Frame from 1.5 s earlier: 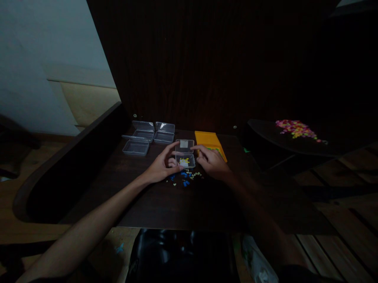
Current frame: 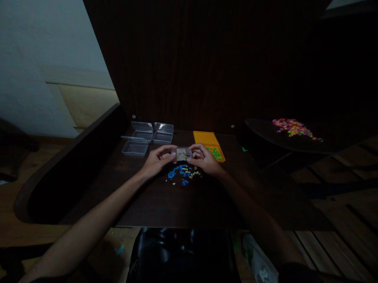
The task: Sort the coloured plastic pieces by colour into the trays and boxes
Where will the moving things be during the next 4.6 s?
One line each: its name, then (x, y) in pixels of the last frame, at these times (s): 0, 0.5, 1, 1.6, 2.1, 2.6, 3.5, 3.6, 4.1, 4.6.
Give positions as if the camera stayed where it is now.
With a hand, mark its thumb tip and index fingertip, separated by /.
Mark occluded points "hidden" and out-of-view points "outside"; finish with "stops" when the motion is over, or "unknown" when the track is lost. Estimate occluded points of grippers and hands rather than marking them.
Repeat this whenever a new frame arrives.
small clear box with yellow pieces: (182, 154) (181, 153) (181, 152) (186, 139) (187, 135) stops
larger clear hinged plastic box: (164, 134) (164, 134) (164, 134) (164, 134) (162, 134) (164, 137) (179, 148) (180, 149) (175, 142) (177, 144)
left hand: (178, 156)/(177, 149) (177, 158)/(174, 143) (176, 155)/(169, 142) (167, 154)/(168, 143) (167, 153)/(168, 146) (169, 155)/(172, 149) (179, 162)/(176, 143) (180, 164)/(177, 144) (175, 161)/(162, 133) (176, 163)/(164, 134)
right hand: (187, 161)/(190, 150) (186, 162)/(187, 144) (185, 160)/(186, 139) (189, 145)/(188, 130) (190, 140)/(188, 126) (176, 151)/(175, 143) (189, 160)/(189, 162) (190, 162)/(189, 165) (203, 172)/(196, 172) (199, 172)/(194, 172)

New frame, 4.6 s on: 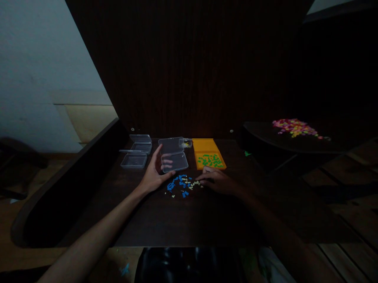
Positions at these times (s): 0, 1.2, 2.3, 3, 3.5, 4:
larger clear hinged plastic box: (173, 155) (173, 155) (179, 158) (184, 162) (186, 167) (184, 163)
pale yellow plastic piece: hidden (197, 181) (196, 171) (196, 168) (190, 174) (189, 169)
left hand: (175, 173)/(161, 144) (176, 172)/(162, 145) (180, 176)/(167, 148) (184, 183)/(174, 152) (188, 186)/(179, 155) (185, 182)/(174, 152)
right hand: (200, 181)/(195, 181) (197, 181)/(198, 183) (197, 171)/(196, 169) (196, 170)/(194, 166) (191, 174)/(188, 172) (202, 166)/(199, 168)

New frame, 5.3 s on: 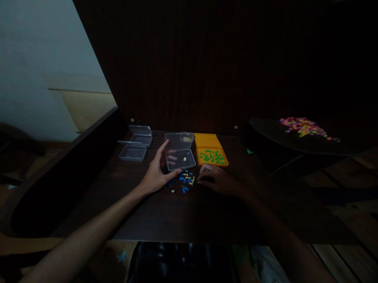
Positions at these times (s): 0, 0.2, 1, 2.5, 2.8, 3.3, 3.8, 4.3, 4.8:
larger clear hinged plastic box: (179, 152) (178, 151) (178, 151) (187, 163) (188, 164) (187, 160) (180, 154) (182, 153) (183, 156)
left hand: (181, 171)/(168, 140) (181, 170)/(167, 139) (180, 170)/(167, 139) (188, 183)/(181, 151) (189, 184)/(182, 152) (188, 180)/(178, 148) (183, 172)/(170, 142) (184, 172)/(171, 142) (185, 175)/(174, 144)
right hand: (199, 182)/(197, 183) (199, 183)/(198, 184) (200, 175)/(200, 177) (191, 169)/(188, 171) (191, 170)/(189, 170) (204, 163)/(197, 163) (198, 177)/(195, 177) (196, 171)/(194, 172) (186, 167)/(184, 166)

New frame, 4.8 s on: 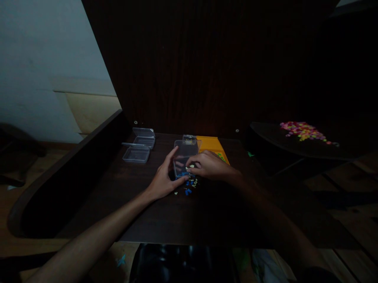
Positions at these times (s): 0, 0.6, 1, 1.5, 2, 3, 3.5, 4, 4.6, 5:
larger clear hinged plastic box: (186, 159) (186, 159) (183, 156) (179, 152) (179, 153) (184, 158) (186, 159) (187, 159) (182, 155) (182, 156)
left hand: (188, 177)/(177, 147) (188, 178)/(177, 147) (187, 175)/(173, 144) (183, 170)/(167, 143) (183, 170)/(168, 143) (187, 176)/(175, 146) (189, 178)/(178, 148) (188, 178)/(177, 148) (186, 173)/(171, 145) (185, 173)/(172, 145)
right hand: (189, 170)/(187, 168) (186, 167)/(183, 170) (190, 158)/(185, 158) (200, 180)/(196, 182) (199, 181)/(196, 181) (195, 166)/(193, 168) (193, 167)/(191, 168) (194, 167)/(192, 167) (201, 183)/(198, 181) (200, 183)/(195, 183)

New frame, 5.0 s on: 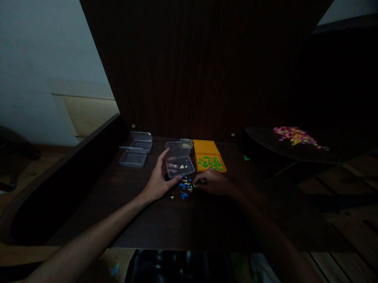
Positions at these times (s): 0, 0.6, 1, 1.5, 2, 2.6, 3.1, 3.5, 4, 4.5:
larger clear hinged plastic box: (179, 160) (180, 159) (181, 160) (185, 165) (185, 164) (179, 159) stops
left hand: (182, 177)/(169, 149) (182, 177)/(169, 149) (183, 179)/(171, 150) (185, 185)/(178, 154) (186, 185)/(177, 154) (181, 176)/(168, 149) stops
right hand: (197, 187)/(192, 187) (196, 186)/(193, 186) (194, 176)/(193, 175) (192, 171)/(191, 172) (193, 169)/(191, 170) (194, 190)/(190, 188) (194, 188)/(192, 187) stops

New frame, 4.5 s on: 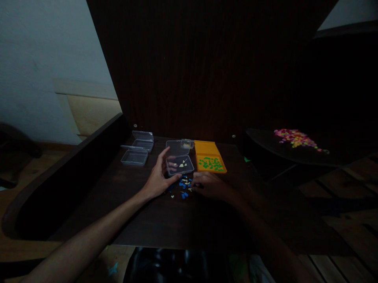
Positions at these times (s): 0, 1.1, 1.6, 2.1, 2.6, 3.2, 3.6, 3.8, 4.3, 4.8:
larger clear hinged plastic box: (179, 158) (185, 167) (186, 166) (182, 160) (182, 161) (181, 159) (183, 162) (184, 164) (185, 165) (182, 159)
left hand: (181, 175)/(169, 148) (188, 188)/(181, 157) (188, 187)/(180, 156) (183, 178)/(172, 150) (183, 179)/(173, 151) (182, 177)/(171, 150) (185, 181)/(175, 152) (185, 183)/(177, 153) (187, 185)/(179, 154) (184, 179)/(172, 151)
right hand: (193, 189)/(192, 191) (188, 172)/(185, 172) (190, 170)/(184, 169) (197, 190)/(191, 193) (193, 190)/(190, 191) (193, 182)/(192, 184) (193, 172)/(191, 174) (193, 174)/(191, 176) (193, 171)/(191, 172) (195, 194)/(190, 193)

